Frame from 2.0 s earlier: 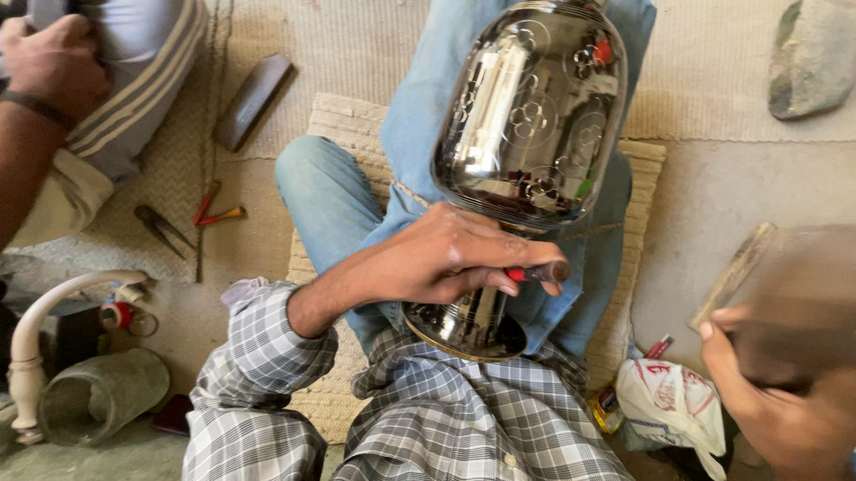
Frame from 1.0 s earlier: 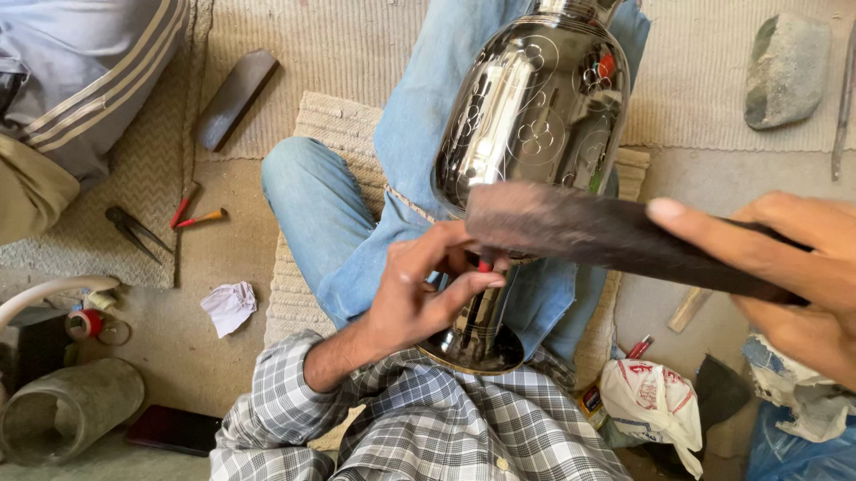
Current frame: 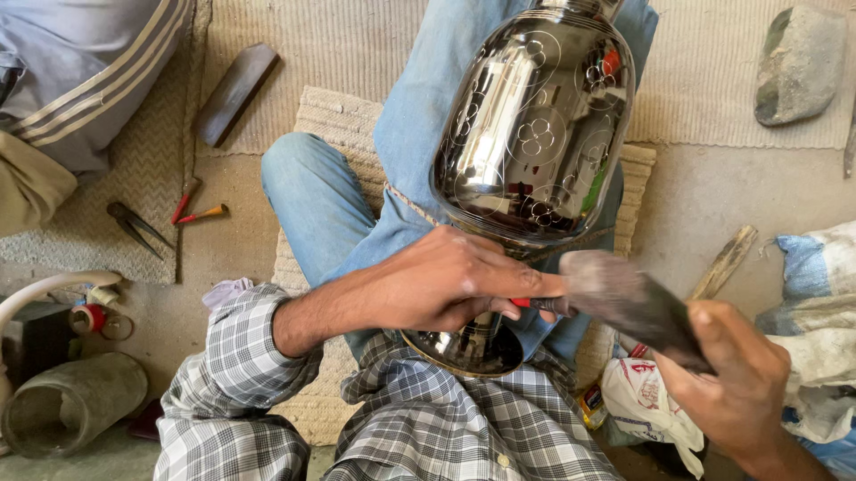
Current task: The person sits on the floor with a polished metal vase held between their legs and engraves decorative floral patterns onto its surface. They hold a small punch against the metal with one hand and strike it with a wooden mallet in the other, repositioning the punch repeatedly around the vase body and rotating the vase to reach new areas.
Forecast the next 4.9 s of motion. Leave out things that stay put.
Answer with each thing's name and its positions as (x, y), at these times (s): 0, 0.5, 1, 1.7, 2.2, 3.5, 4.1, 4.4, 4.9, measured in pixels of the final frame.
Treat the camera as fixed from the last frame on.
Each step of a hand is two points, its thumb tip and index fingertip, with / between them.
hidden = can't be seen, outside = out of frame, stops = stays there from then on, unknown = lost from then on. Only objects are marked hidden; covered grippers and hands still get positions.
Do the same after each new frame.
small metal punch with red band: (527, 303) (492, 277) (450, 273) (445, 277) (458, 269) (515, 284) (533, 325) (530, 341) (551, 294)
dark wooden mallet stick: (645, 313) (639, 242) (562, 219) (551, 228) (603, 155) (626, 276) (646, 362) (679, 410) (684, 349)
left hand: (487, 297)/(571, 277) (495, 294)/(522, 236) (466, 285)/(447, 245) (461, 285)/(428, 250) (475, 285)/(451, 248) (506, 295)/(548, 255) (506, 324)/(585, 327) (486, 329)/(571, 356) (517, 297)/(598, 284)
right hand: (661, 348)/(690, 305) (659, 303)/(687, 218) (682, 260)/(606, 160) (696, 245)/(560, 191) (696, 228)/(673, 123) (666, 320)/(698, 242) (629, 354)/(646, 343) (642, 360)/(640, 365) (637, 346)/(723, 346)

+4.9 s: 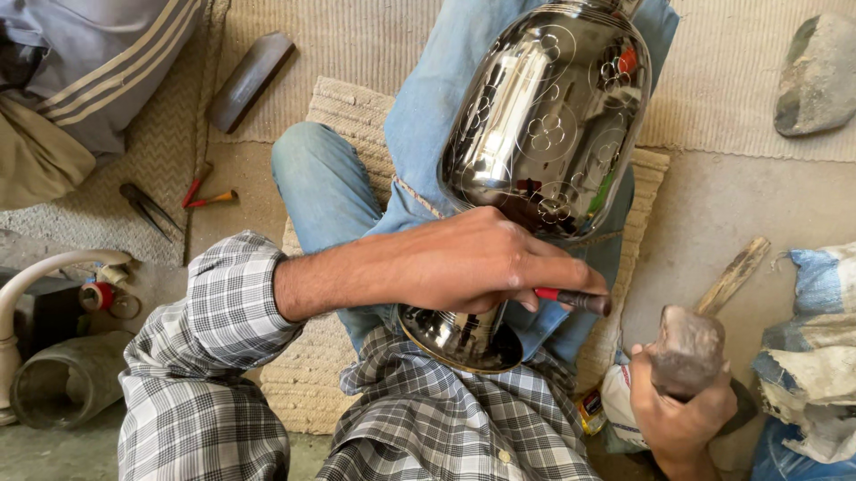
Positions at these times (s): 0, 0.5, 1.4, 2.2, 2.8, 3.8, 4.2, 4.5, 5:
small metal punch with red band: (555, 295) (553, 317) (543, 287) (478, 265) (465, 268) (469, 265) (485, 266) (499, 267) (519, 294)
dark wooden mallet stick: (687, 358) (761, 427) (680, 305) (596, 215) (604, 196) (603, 227) (631, 230) (672, 233) (614, 298)
left hand: (521, 296)/(603, 287) (519, 308)/(612, 321) (501, 284)/(581, 266) (491, 272)/(476, 230) (487, 281)/(452, 247) (481, 278)/(460, 235) (494, 276)/(493, 236) (501, 287)/(519, 237) (483, 297)/(558, 271)
right hand: (639, 353)/(728, 357) (673, 374)/(726, 382) (685, 335)/(723, 297) (729, 237)/(649, 156) (755, 249)/(628, 174) (732, 266)/(628, 188) (720, 271)/(685, 181) (670, 316)/(682, 220) (639, 333)/(659, 292)

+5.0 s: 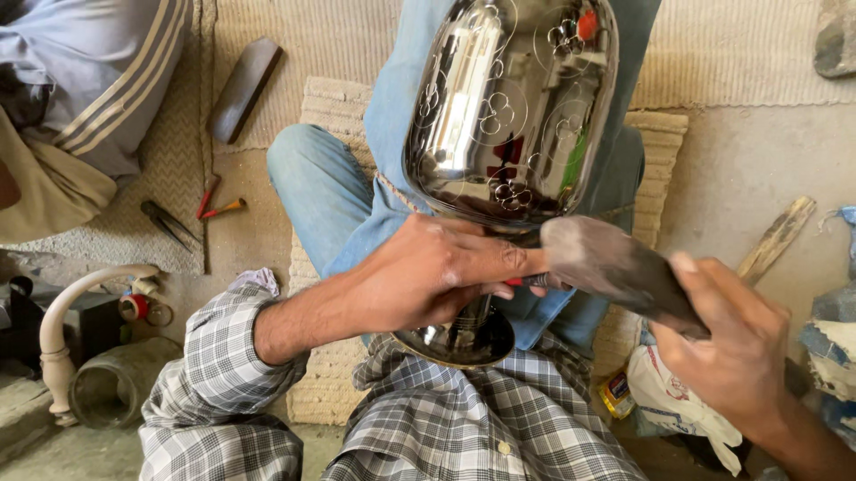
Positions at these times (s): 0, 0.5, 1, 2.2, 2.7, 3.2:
small metal punch with red band: (519, 281) (517, 286) (459, 255) (520, 270) (533, 308) (542, 317)
dark wooden mallet stick: (631, 277) (625, 282) (602, 219) (656, 266) (724, 347) (658, 348)
left hand: (484, 286)/(556, 254) (476, 285)/(546, 262) (474, 268)/(454, 234) (503, 283)/(552, 251) (496, 310)/(572, 308) (521, 330)/(595, 335)
right hand: (660, 312)/(680, 266) (657, 318)/(681, 278) (686, 258)/(677, 197) (680, 320)/(707, 262) (627, 339)/(657, 332) (610, 343)/(675, 329)

